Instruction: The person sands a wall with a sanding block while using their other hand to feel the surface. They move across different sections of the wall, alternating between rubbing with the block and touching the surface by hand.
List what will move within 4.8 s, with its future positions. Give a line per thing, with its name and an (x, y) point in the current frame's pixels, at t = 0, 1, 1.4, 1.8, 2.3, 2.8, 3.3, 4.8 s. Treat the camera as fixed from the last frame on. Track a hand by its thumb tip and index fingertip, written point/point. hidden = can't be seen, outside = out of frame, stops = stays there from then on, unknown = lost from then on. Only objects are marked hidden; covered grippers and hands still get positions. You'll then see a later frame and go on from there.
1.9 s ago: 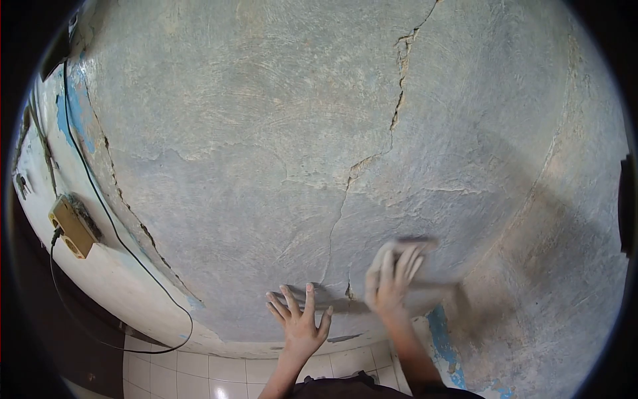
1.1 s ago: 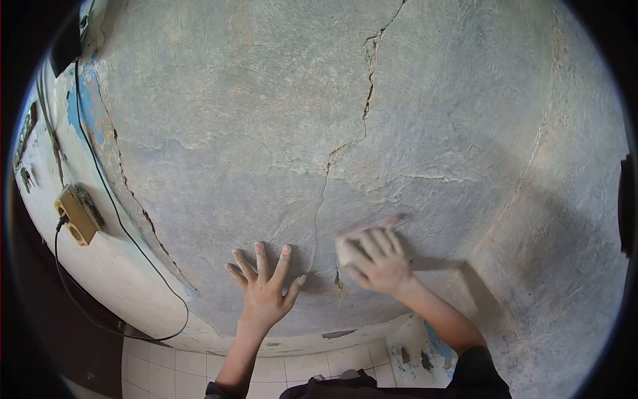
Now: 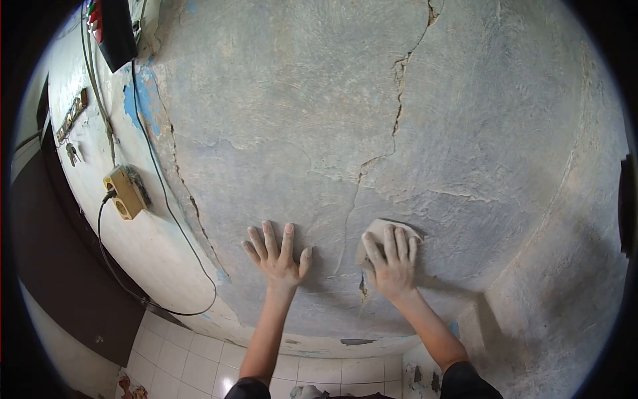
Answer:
pale folded sandpaper pad: (388, 239) (307, 272) (319, 240) (315, 230) (307, 231) (290, 229) (275, 242) hidden
left hand: (308, 248)/(288, 223) (264, 269)/(242, 246) (265, 271)/(244, 248) (266, 271)/(247, 249) (258, 274)/(243, 251) (242, 278)/(234, 256) (238, 296)/(237, 277) (219, 312)/(227, 296)
right hand: (365, 258)/(368, 232) (281, 273)/(298, 257) (286, 249)/(310, 232) (280, 245)/(303, 224) (271, 248)/(289, 224) (261, 253)/(271, 226) (246, 260)/(262, 239) (229, 303)/(246, 303)

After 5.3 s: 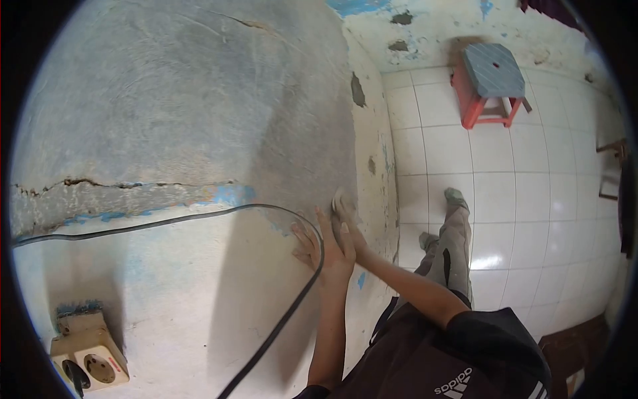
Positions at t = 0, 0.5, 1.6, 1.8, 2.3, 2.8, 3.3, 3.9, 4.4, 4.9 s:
pale folded sandpaper pad: (341, 203) (351, 194) (341, 132) (348, 180) (345, 141) (342, 107) (326, 56) (314, 29) (315, 24) outside
left hand: (344, 230)/(316, 211) (347, 231)/(322, 210) (347, 177)/(318, 160) (343, 166)/(314, 151) (344, 158)/(313, 143) (340, 133)/(309, 121) (325, 75)/(292, 72) (322, 39)/(291, 33) (328, 30)/(301, 26) (323, 11)/(297, 13)
right hand: (330, 233)/(332, 209) (341, 214)/(345, 194) (332, 152)/(333, 139) (333, 189)/(331, 172) (337, 164)/(333, 147) (330, 141)/(332, 129) (319, 77)/(317, 70) (313, 32)/(308, 32) (313, 31)/(310, 32) outside

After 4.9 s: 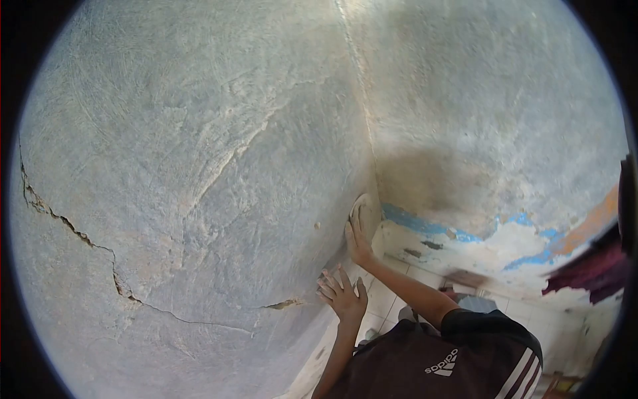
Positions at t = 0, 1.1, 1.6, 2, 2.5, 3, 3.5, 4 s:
pale folded sandpaper pad: (363, 213) (348, 147) (342, 128) (333, 135) (312, 128) (284, 147) (218, 208) (166, 301)
left hand: (360, 281)/(339, 266) (306, 235)/(270, 238) (309, 236)/(273, 245) (311, 233)/(275, 243) (318, 229)/(277, 239) (275, 284)/(234, 289) (252, 350)/(218, 349) (251, 370)/(220, 365)
right hand: (348, 231)/(354, 213) (338, 184)/(335, 152) (338, 159)/(330, 132) (330, 166)/(321, 138) (316, 170)/(307, 132) (284, 207)/(278, 155) (219, 276)/(215, 211) (195, 339)/(164, 311)

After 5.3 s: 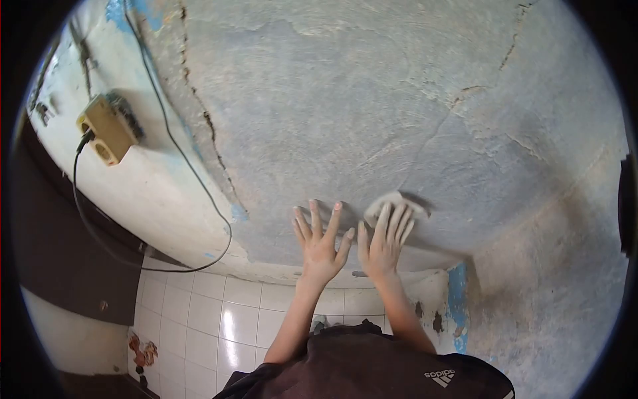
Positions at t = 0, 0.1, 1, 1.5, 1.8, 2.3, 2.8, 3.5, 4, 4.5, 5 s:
pale folded sandpaper pad: (395, 209) (405, 198) (311, 208) (276, 211) (299, 184) (293, 206) (265, 241) (277, 264) (276, 265) (287, 265) (292, 267)
left hand: (350, 234)/(338, 206) (347, 235)/(335, 208) (272, 236)/(264, 211) (243, 244)/(240, 218) (238, 245)/(240, 223) (225, 248)/(234, 229) (232, 254)/(236, 234) (233, 260)/(248, 249) (229, 261)/(245, 254) (229, 264)/(246, 258) (242, 265)/(259, 260)
right hand: (359, 229)/(386, 202) (368, 219)/(399, 193) (286, 217)/(318, 198) (250, 221)/(272, 202) (264, 202)/(294, 184) (258, 216)/(284, 201) (250, 238)/(268, 234) (262, 246)/(277, 254) (263, 251)/(276, 258) (265, 248)/(278, 250) (279, 250)/(292, 252)

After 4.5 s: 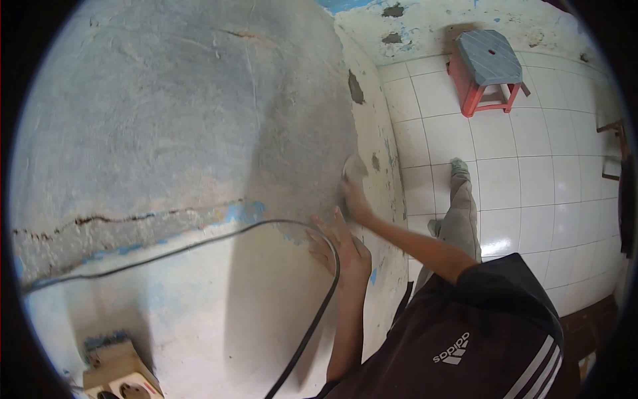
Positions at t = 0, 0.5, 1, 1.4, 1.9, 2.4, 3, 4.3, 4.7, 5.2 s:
pale folded sandpaper pad: (354, 172) (352, 162) (346, 130) (332, 88) (321, 64) (317, 59) (304, 23) outside outside outside
left hand: (352, 238)/(335, 213) (351, 219)/(335, 195) (336, 175)/(307, 159) (325, 139)/(283, 134) (316, 97)/(279, 92) (317, 75)/(280, 73) (316, 50)/(286, 46) outside/(251, 1) outside outside
right hand: (339, 203)/(338, 186) (333, 181)/(334, 167) (332, 151)/(338, 137) (328, 126)/(326, 115) (314, 78)/(316, 72) (313, 83)/(310, 75) (300, 41)/(299, 31) outside outside outside

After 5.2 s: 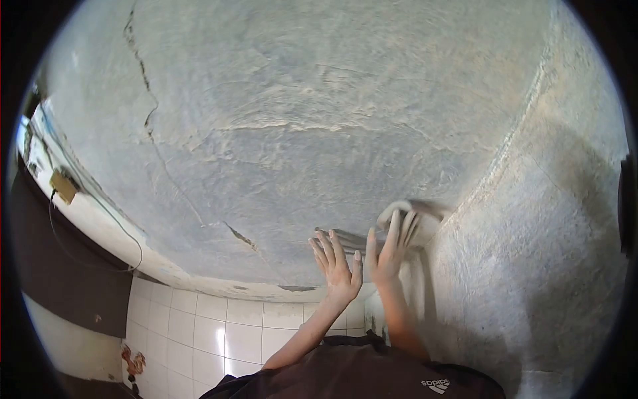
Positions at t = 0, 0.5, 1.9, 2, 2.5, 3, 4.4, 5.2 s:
pale folded sandpaper pad: (404, 218) (399, 216) (287, 164) (267, 202) (245, 206) (239, 210) (161, 184) (153, 216)
left hand: (357, 255)/(329, 233) (353, 256)/(331, 234) (210, 232)/(185, 211) (212, 233)/(185, 212) (216, 238)/(191, 218) (215, 248)/(197, 226) (161, 243)/(151, 223) (152, 256)/(146, 236)
right hand: (373, 231)/(401, 207) (366, 229)/(395, 203) (261, 194)/(283, 164) (253, 217)/(267, 192) (224, 221)/(244, 196) (219, 229)/(236, 199) (154, 210)/(164, 180) (146, 229)/(156, 211)

